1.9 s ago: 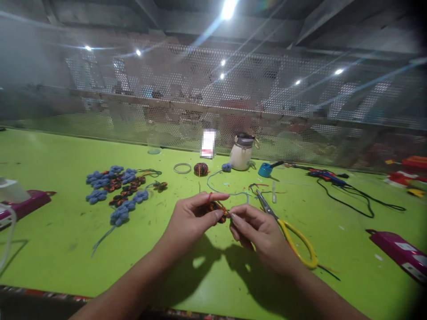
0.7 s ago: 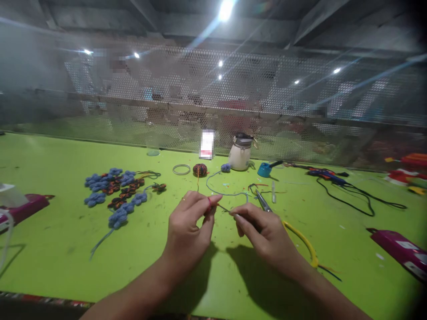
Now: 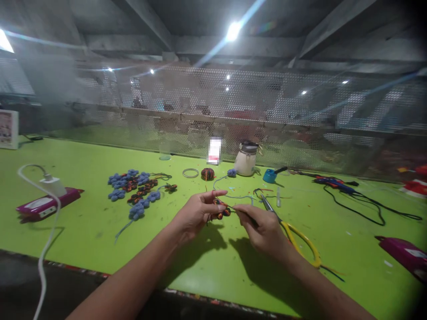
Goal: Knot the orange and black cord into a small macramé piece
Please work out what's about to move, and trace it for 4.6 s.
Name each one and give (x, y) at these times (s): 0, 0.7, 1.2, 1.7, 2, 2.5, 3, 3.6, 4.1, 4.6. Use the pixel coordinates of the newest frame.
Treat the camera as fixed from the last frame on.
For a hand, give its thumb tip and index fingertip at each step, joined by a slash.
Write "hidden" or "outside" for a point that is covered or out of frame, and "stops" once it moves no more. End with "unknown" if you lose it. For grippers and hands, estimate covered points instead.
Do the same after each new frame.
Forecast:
orange and black cord flower piece: (220, 212) (218, 207) (219, 209) (228, 217) (227, 215) (224, 213) (229, 212) (226, 215) (226, 217) (226, 212)
left hand: (228, 210)/(228, 193) (224, 204)/(223, 189) (226, 207)/(226, 192) (235, 217)/(227, 182) (231, 216)/(227, 189) (227, 214)/(239, 195) (232, 212)/(231, 191) (231, 217)/(234, 199) (231, 217)/(234, 200) (229, 210)/(239, 202)
right hand: (240, 215)/(231, 212) (241, 216)/(232, 213) (240, 216)/(231, 213) (238, 213)/(228, 203) (242, 212)/(233, 202) (237, 212)/(235, 210) (243, 208)/(236, 199) (249, 220)/(233, 211) (252, 221)/(232, 215) (240, 216)/(230, 212)

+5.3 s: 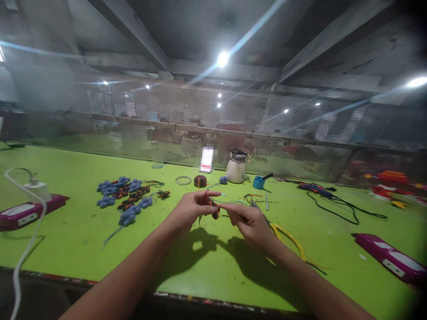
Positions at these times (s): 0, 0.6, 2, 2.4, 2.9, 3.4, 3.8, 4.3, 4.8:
orange and black cord flower piece: (215, 211) (210, 211) (228, 216) (233, 233) (228, 213) (218, 221) (217, 216) stops
dark-handled crochet hook: (223, 207) (223, 210) (235, 209) (236, 225) (234, 207) (230, 219) (232, 217) (230, 217) (228, 215)
left hand: (220, 210)/(222, 195) (214, 211)/(211, 207) (205, 199)/(208, 188) (209, 193)/(214, 210) (214, 201)/(211, 212) (214, 211)/(225, 194) (224, 223)/(227, 200) (224, 222)/(223, 193) (223, 215)/(222, 199)
right hand: (232, 216)/(219, 206) (231, 218)/(218, 209) (235, 210)/(234, 219) (235, 226)/(240, 235) (231, 208)/(235, 217) (225, 220)/(224, 224) (225, 219)/(222, 222) (225, 216)/(222, 213) (225, 216)/(221, 212)

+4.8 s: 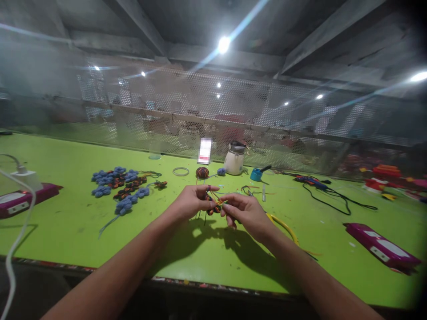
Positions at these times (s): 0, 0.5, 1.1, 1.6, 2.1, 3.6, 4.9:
dark-handled crochet hook: (225, 205) (226, 204) (227, 203) (227, 205) (229, 203) (227, 202) (240, 197)
left hand: (221, 205)/(220, 189) (220, 204)/(219, 186) (218, 205)/(221, 188) (222, 203)/(220, 185) (224, 205)/(223, 188) (223, 203)/(222, 187) (217, 196)/(218, 184)
right hand: (223, 206)/(219, 202) (223, 203)/(218, 199) (224, 203)/(219, 198) (224, 202)/(220, 198) (226, 202)/(221, 197) (226, 204)/(220, 199) (241, 203)/(235, 194)

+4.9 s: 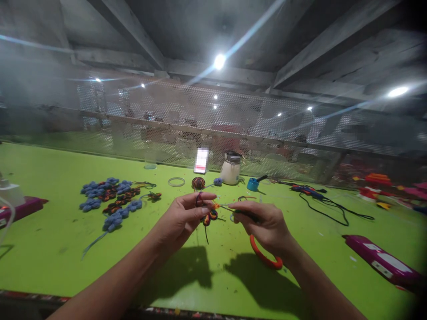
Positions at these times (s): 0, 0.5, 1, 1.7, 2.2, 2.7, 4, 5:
dark-handled crochet hook: (236, 211) (229, 212) (227, 214) (227, 220) (227, 213) (229, 215) (221, 215) (223, 215)
left hand: (211, 211)/(213, 197) (215, 211)/(213, 202) (220, 214)/(216, 188) (215, 220)/(230, 204) (217, 213)/(217, 195) (216, 217)/(219, 202) (217, 212)/(217, 194) (214, 218)/(216, 190)
right hand: (237, 218)/(230, 208) (230, 216)/(225, 210) (225, 215)/(217, 202) (223, 217)/(217, 210) (227, 211)/(220, 202) (233, 219)/(221, 214) (222, 215)/(216, 209) (225, 220)/(215, 211)

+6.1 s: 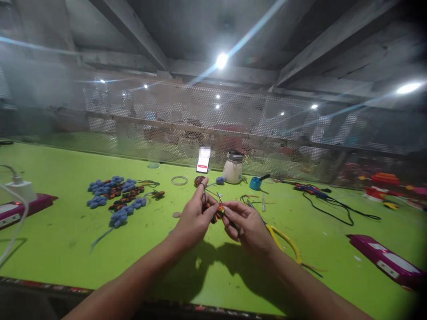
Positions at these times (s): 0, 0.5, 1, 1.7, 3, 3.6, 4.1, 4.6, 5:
orange and black cord flower piece: (218, 212) (213, 215) (212, 215) (216, 215) (216, 212) (215, 220) (212, 212) (216, 212) (209, 210)
dark-handled crochet hook: (225, 212) (229, 209) (235, 211) (227, 211) (228, 206) (228, 217) (225, 213) (223, 208) (221, 211)
left hand: (221, 205)/(210, 178) (219, 204)/(208, 178) (218, 205)/(211, 181) (222, 210)/(219, 186) (218, 206)/(212, 187) (219, 211)/(218, 193) (218, 214)/(222, 186) (219, 207)/(210, 186) (213, 205)/(212, 188)
right hand: (225, 209)/(222, 208) (230, 213)/(225, 205) (236, 214)/(228, 211) (228, 213)/(224, 212) (230, 212)/(222, 203) (238, 220)/(221, 216) (228, 219)/(218, 212) (226, 213)/(219, 206) (227, 220)/(216, 211)

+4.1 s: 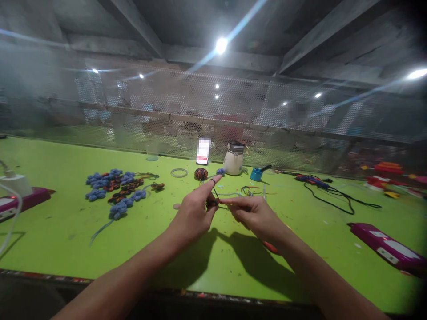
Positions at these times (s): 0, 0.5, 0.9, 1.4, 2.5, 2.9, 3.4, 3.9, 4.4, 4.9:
dark-handled crochet hook: (225, 204) (223, 199) (222, 202) (225, 201) (229, 202) (229, 199) (228, 200) (236, 200) (236, 201) (237, 204)
left hand: (218, 205)/(223, 177) (219, 198)/(210, 177) (213, 196)/(212, 179) (218, 201)/(221, 186) (222, 198)/(221, 175) (219, 197)/(219, 178) (217, 198)/(218, 179) (215, 197)/(217, 177) (219, 200)/(217, 174) (216, 199)/(219, 180)
right hand: (229, 210)/(218, 203) (226, 204)/(219, 197) (228, 211)/(216, 202) (227, 206)/(219, 197) (229, 202)/(224, 194) (230, 202)/(222, 191) (229, 202)/(222, 194) (235, 205)/(226, 200) (235, 204)/(225, 201) (235, 208)/(227, 206)

